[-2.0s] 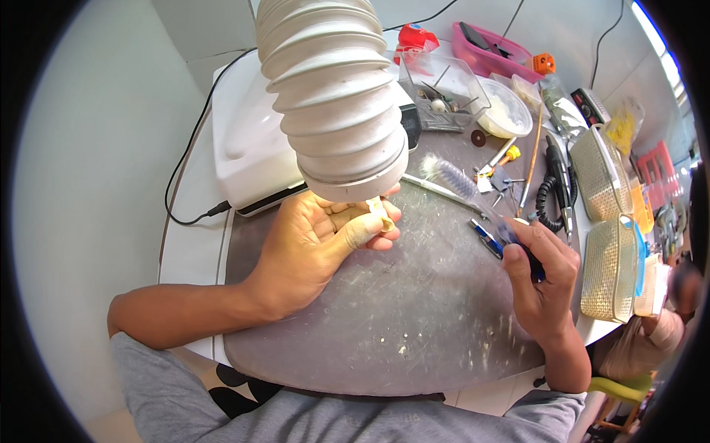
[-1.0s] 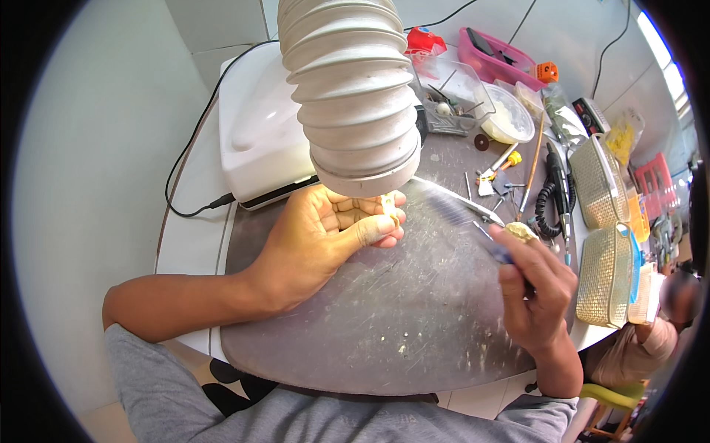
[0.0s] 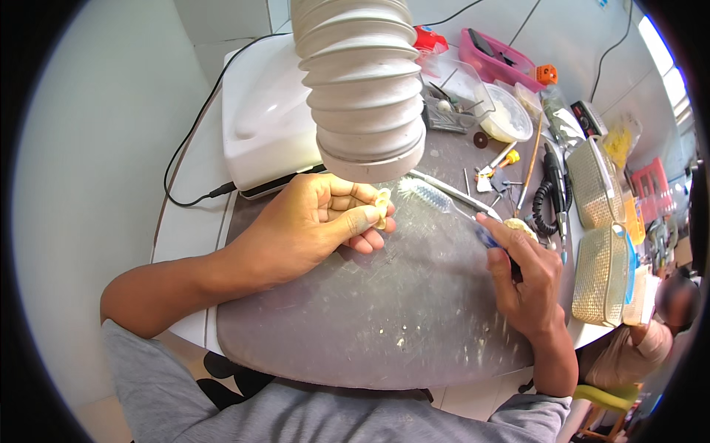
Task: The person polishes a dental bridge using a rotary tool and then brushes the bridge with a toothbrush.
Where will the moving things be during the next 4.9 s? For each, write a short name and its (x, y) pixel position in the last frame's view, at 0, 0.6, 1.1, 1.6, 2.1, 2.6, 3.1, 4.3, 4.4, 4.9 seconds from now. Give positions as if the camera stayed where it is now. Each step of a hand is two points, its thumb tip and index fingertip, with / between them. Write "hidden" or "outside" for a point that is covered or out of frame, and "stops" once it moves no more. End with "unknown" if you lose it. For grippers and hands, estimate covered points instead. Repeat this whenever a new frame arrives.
small cream dental bridge: (382, 207) (383, 210) (385, 207) (383, 212) (384, 206) (390, 202) (384, 196) (380, 193) (381, 193) (391, 201)
clear and blue toothbrush: (472, 220) (451, 240) (483, 230) (453, 250) (453, 239) (469, 226) (422, 256) (471, 221) (435, 248) (479, 214)
left hand: (382, 210)/(389, 214) (381, 210)/(387, 214) (384, 209)/(389, 211) (383, 215)/(389, 216) (384, 209)/(388, 209) (388, 208)/(394, 198) (387, 203)/(389, 187) (383, 200)/(385, 179) (382, 202)/(387, 180) (387, 212)/(398, 200)
right hand: (493, 248)/(484, 214) (493, 252)/(484, 216) (499, 255)/(493, 214) (478, 271)/(459, 252) (488, 255)/(478, 219) (483, 255)/(476, 213) (456, 272)/(438, 234) (477, 253)/(470, 215) (473, 252)/(465, 215) (491, 246)/(485, 211)

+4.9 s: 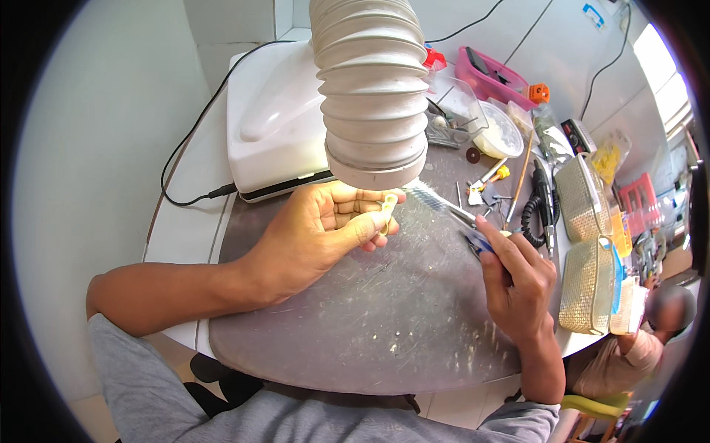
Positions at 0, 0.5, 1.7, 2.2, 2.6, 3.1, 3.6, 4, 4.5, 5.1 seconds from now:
small cream dental bridge: (387, 210) (385, 213) (384, 219) (387, 213) (382, 210) (374, 211) (371, 210) (374, 207) (371, 236) (373, 220)
clear and blue toothbrush: (470, 225) (458, 237) (452, 246) (452, 238) (465, 231) (470, 234) (448, 244) (479, 229) (469, 228) (470, 239)
left hand: (384, 220)/(393, 209) (386, 220)/(395, 207) (390, 228)/(398, 215) (387, 223)/(394, 207) (378, 212)/(390, 204) (380, 216)/(379, 209) (380, 214)/(378, 207) (378, 211)/(377, 204) (361, 227)/(350, 223) (372, 225)/(370, 220)

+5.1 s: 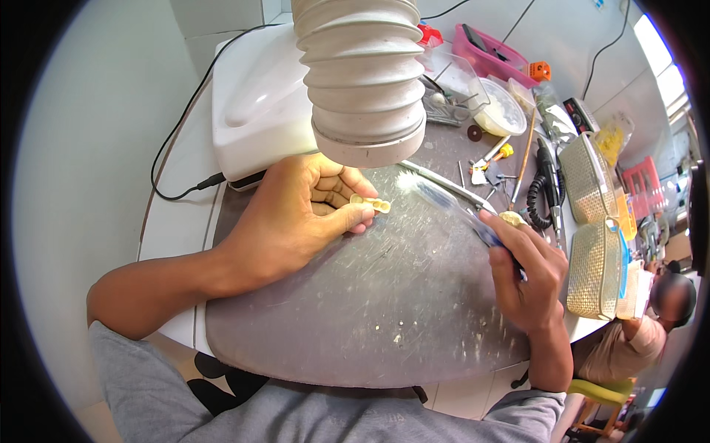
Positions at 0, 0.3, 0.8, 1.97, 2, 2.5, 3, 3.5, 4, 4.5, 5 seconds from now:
small cream dental bridge: (371, 204) (369, 204) (366, 201) (369, 205) (370, 205) (368, 203) (369, 203) (390, 219) (396, 219) (380, 194) (379, 196)
clear and blue toothbrush: (475, 221) (478, 226) (451, 230) (447, 234) (447, 233) (452, 232) (512, 189) (475, 185) (465, 166) (469, 215) (480, 201)
left hand: (370, 209)/(368, 204) (369, 206)/(368, 199) (371, 206)/(371, 199) (371, 208)/(368, 198) (371, 208)/(368, 198) (372, 211)/(370, 199) (371, 206)/(369, 201) (388, 232)/(382, 215) (394, 225)/(400, 212) (378, 194)/(386, 189) (376, 191)/(385, 192)
right hand: (494, 245)/(487, 213) (497, 248)/(492, 212) (488, 250)/(477, 216) (474, 255)/(463, 227) (472, 257)/(462, 229) (489, 251)/(478, 219) (504, 226)/(506, 210) (426, 216)/(410, 215) (431, 210)/(426, 210) (490, 236)/(479, 215) (484, 232)/(479, 198)

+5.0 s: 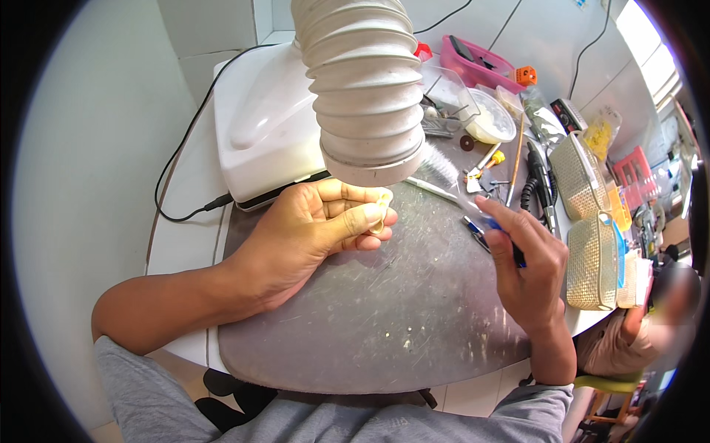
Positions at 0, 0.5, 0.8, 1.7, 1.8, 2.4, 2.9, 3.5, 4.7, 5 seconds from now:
clear and blue toothbrush: (476, 208) (473, 214) (472, 211) (461, 242) (475, 209) (477, 211) (451, 230) (463, 220) (480, 217) (479, 211)
right hand: (481, 237)/(475, 206) (485, 236)/(483, 203) (486, 233)/(479, 203) (476, 250)/(465, 228) (487, 231)/(478, 211) (487, 234)/(485, 202) (475, 244)/(468, 221) (487, 233)/(484, 204) (494, 240)/(485, 229) (486, 231)/(490, 202)

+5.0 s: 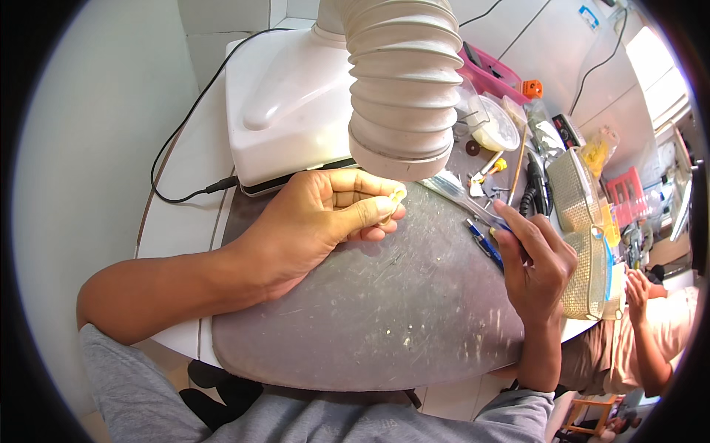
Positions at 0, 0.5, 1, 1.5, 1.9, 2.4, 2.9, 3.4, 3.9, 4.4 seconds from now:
clear and blue toothbrush: (484, 214) (475, 220) (469, 232) (477, 212) (457, 223) (482, 223) (477, 224) (461, 229) (465, 219) (468, 220)
right hand: (489, 234)/(495, 206) (488, 241)/(486, 212) (490, 253)/(484, 222) (490, 236)/(493, 206) (475, 248)/(468, 224) (494, 236)/(495, 207) (489, 239)/(487, 211) (485, 241)/(482, 219) (492, 234)/(494, 208) (485, 238)/(489, 208)

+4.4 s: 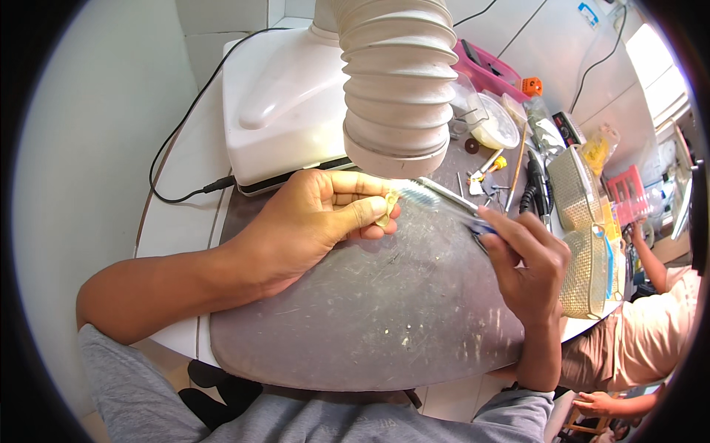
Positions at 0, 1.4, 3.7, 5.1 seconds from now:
left hand: (389, 202)/(397, 204) (393, 201)/(398, 192) (389, 199)/(387, 169) (383, 188)/(389, 172)
right hand: (485, 237)/(488, 206) (496, 224)/(490, 202) (489, 239)/(486, 216) (493, 232)/(496, 205)

